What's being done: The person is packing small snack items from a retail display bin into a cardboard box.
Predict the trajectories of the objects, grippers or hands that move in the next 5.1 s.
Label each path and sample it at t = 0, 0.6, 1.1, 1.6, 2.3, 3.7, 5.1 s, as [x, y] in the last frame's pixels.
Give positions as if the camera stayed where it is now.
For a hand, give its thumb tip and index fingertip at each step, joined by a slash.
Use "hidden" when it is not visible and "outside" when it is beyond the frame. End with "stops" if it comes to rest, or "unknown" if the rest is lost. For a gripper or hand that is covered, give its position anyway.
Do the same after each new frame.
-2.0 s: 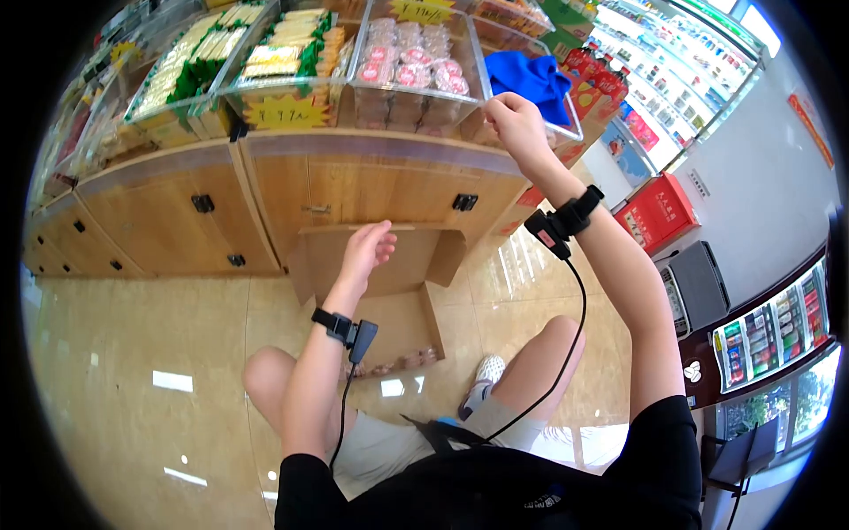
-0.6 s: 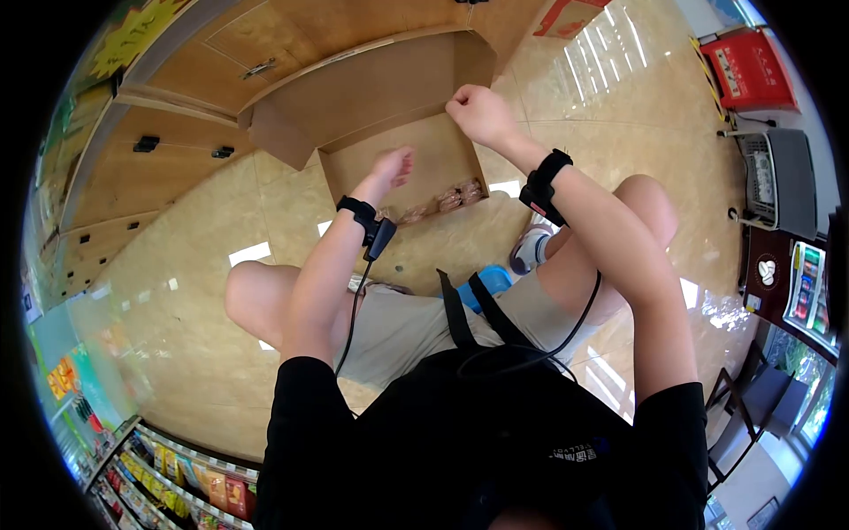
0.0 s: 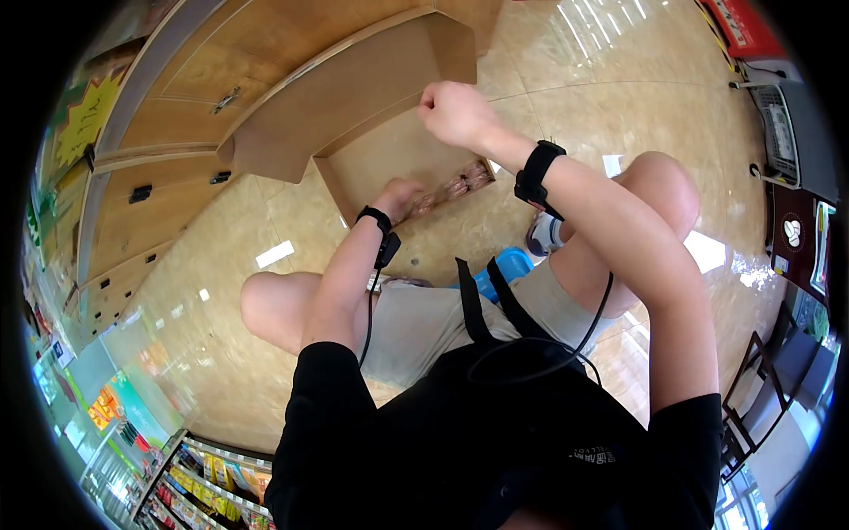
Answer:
pink wrapped round snack: [421, 204] [429, 199] [428, 195] [419, 195] [409, 131] [334, 108] hidden
left hand: [425, 187]/[419, 192] [431, 199]/[425, 202] [427, 194]/[424, 200] [418, 180]/[422, 189] [387, 122]/[401, 122] [325, 110]/[338, 91] [233, 111]/[264, 96]
right hand: [424, 108]/[429, 110] [415, 111]/[416, 114] [420, 112]/[420, 114] [416, 112]/[416, 114] [401, 95]/[403, 94] [375, 91]/[367, 84] unknown

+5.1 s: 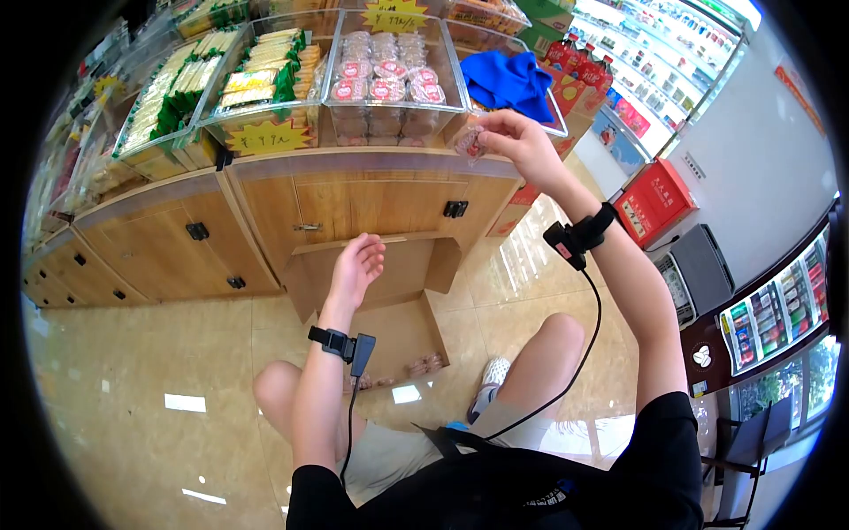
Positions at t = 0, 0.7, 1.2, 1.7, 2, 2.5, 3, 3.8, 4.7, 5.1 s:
pink wrapped round snack: [468, 140] [434, 63] [428, 70] stops
left hand: [363, 236]/[377, 240] [350, 232]/[365, 235] [350, 231]/[365, 234] [354, 232]/[368, 236] [354, 234]/[368, 237] [355, 235]/[368, 239] [365, 242]/[377, 246] [370, 258]/[378, 264] [381, 308]/[382, 314] [395, 336]/[391, 341]
right hand: [483, 137]/[477, 126] [438, 56]/[436, 51] [425, 66]/[423, 59] [416, 73]/[415, 58] [417, 75]/[421, 66] [426, 69]/[428, 67] [468, 83]/[467, 90] [450, 198]/[446, 202] [406, 279]/[405, 282] [417, 277]/[414, 282]

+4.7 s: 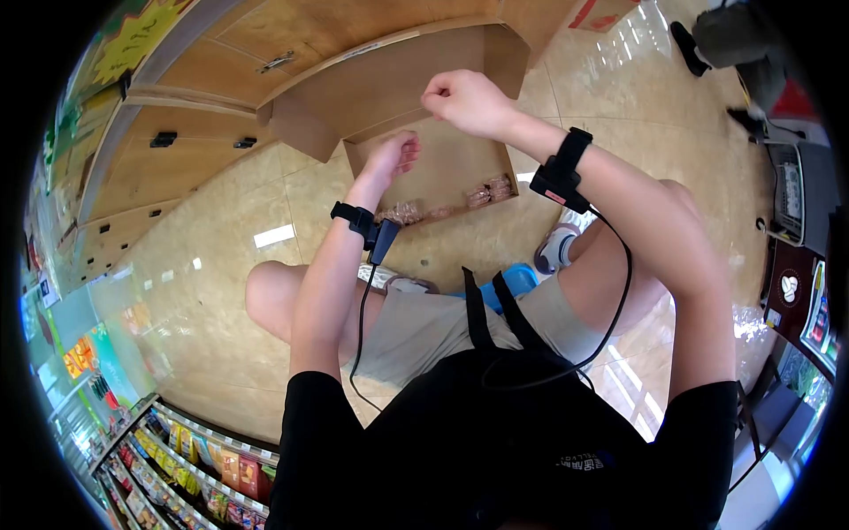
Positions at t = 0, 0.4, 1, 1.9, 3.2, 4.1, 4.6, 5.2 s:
pink wrapped round snack: [476, 197] [476, 197] [478, 193] [458, 179] [420, 100] [374, 89] outside hidden
left hand: [412, 133]/[417, 140] [442, 164]/[439, 170] [484, 190]/[475, 186] [457, 170]/[458, 180] [413, 104]/[418, 109] [350, 81]/[366, 92] [313, 69]/[339, 78] [252, 76]/[282, 75]
right hand: [427, 100]/[431, 102] [448, 93]/[447, 100] [482, 82]/[481, 89] [474, 79]/[475, 83] [439, 91]/[433, 83] [393, 72]/[394, 67] outside unknown

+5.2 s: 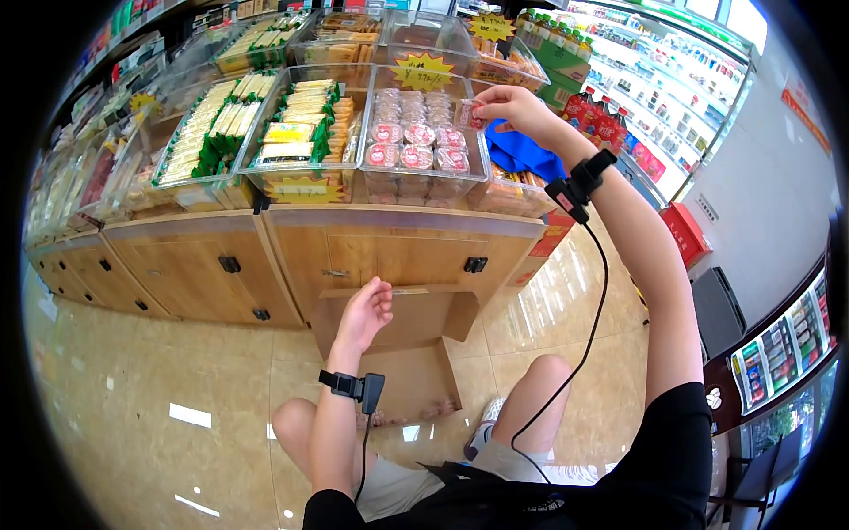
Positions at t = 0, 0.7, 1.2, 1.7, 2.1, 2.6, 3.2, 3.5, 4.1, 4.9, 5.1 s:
pink wrapped round snack: [468, 114] [449, 116] [448, 120] [446, 126] [446, 126] [446, 126] [446, 126] [446, 126] hidden hidden hidden
left hand: [373, 280]/[386, 288] [364, 280]/[377, 288] [367, 280]/[379, 287] [372, 279]/[384, 286] [375, 279]/[386, 287] [384, 285]/[393, 294] [398, 301]/[403, 310] [404, 312]/[407, 321] [418, 344]/[417, 351] [442, 395]/[437, 395] [441, 402]/[438, 397]
right hand: [477, 111]/[476, 109] [451, 119]/[448, 119] [451, 128]/[456, 120] [453, 128]/[450, 120] [454, 111]/[456, 111] [478, 92]/[478, 97] [476, 170]/[473, 175] [467, 240]/[466, 244] [455, 318]/[454, 322] [459, 327]/[457, 331] [461, 322]/[459, 327]

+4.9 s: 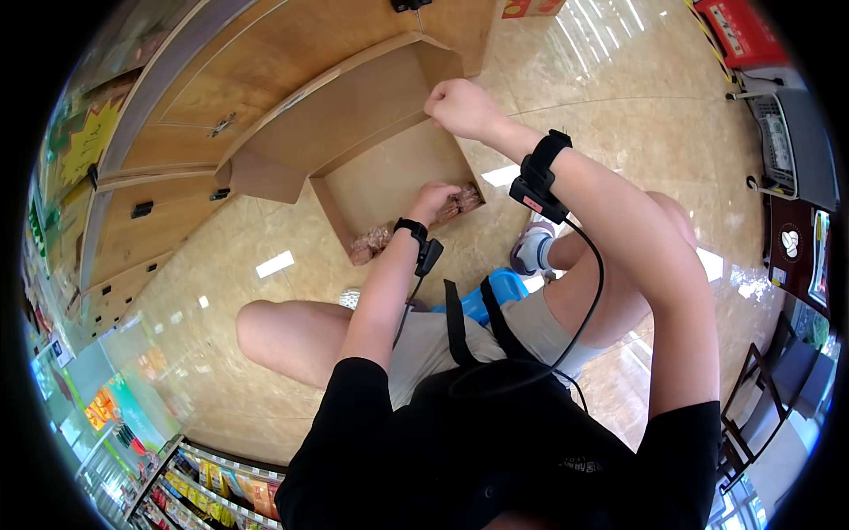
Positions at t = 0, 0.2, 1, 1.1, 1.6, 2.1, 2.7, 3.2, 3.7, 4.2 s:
pink wrapped round snack: [451, 205] [455, 200] [456, 183] [456, 182] [430, 166] [390, 152] [355, 145] [320, 145] [299, 177] [127, 185]
left hand: [458, 190]/[453, 187] [461, 198]/[458, 188] [452, 184]/[450, 184] [453, 184]/[450, 184] [426, 167]/[424, 170] [378, 152]/[383, 154] [345, 140]/[356, 134] [314, 135]/[323, 124] [296, 143]/[309, 131] [229, 147]/[253, 136]
right hand: [428, 106]/[433, 111] [430, 98]/[433, 103] [418, 88]/[422, 92] [417, 87]/[421, 91] [406, 87]/[408, 94] [395, 101]/[400, 106] [364, 127]/[368, 122] [343, 133]/[350, 120] [306, 152]/[310, 133] [158, 118]/[180, 85]

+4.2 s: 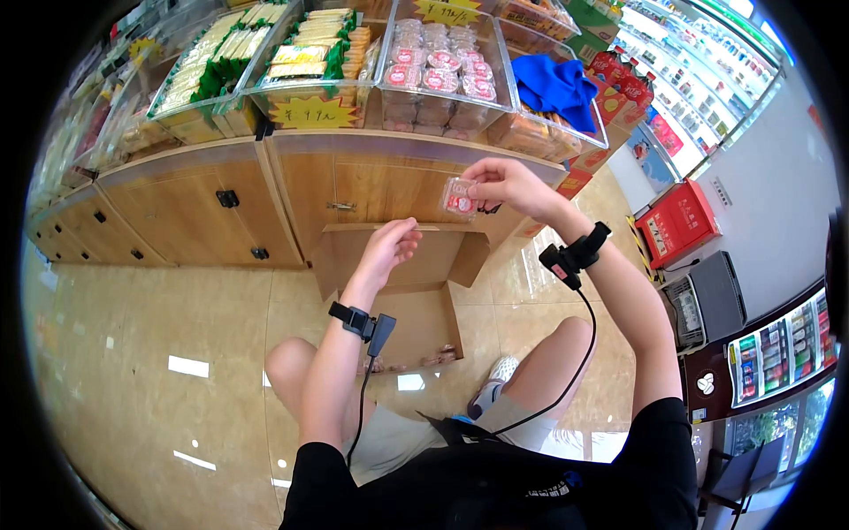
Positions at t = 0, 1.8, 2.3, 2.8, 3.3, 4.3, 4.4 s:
pink wrapped round snack: [462, 196] [474, 54] stops
left hand: [408, 221]/[416, 227] [394, 204]/[405, 210] [394, 205]/[405, 212] [392, 208]/[404, 215] [395, 214]/[406, 221] [414, 239]/[420, 249] [415, 242]/[420, 252]
right hand: [469, 190]/[465, 185] [479, 51]/[476, 47] [473, 51]/[475, 45] [472, 48]/[480, 54] [486, 49]/[492, 55] [496, 177]/[503, 194] [493, 188]/[500, 204]

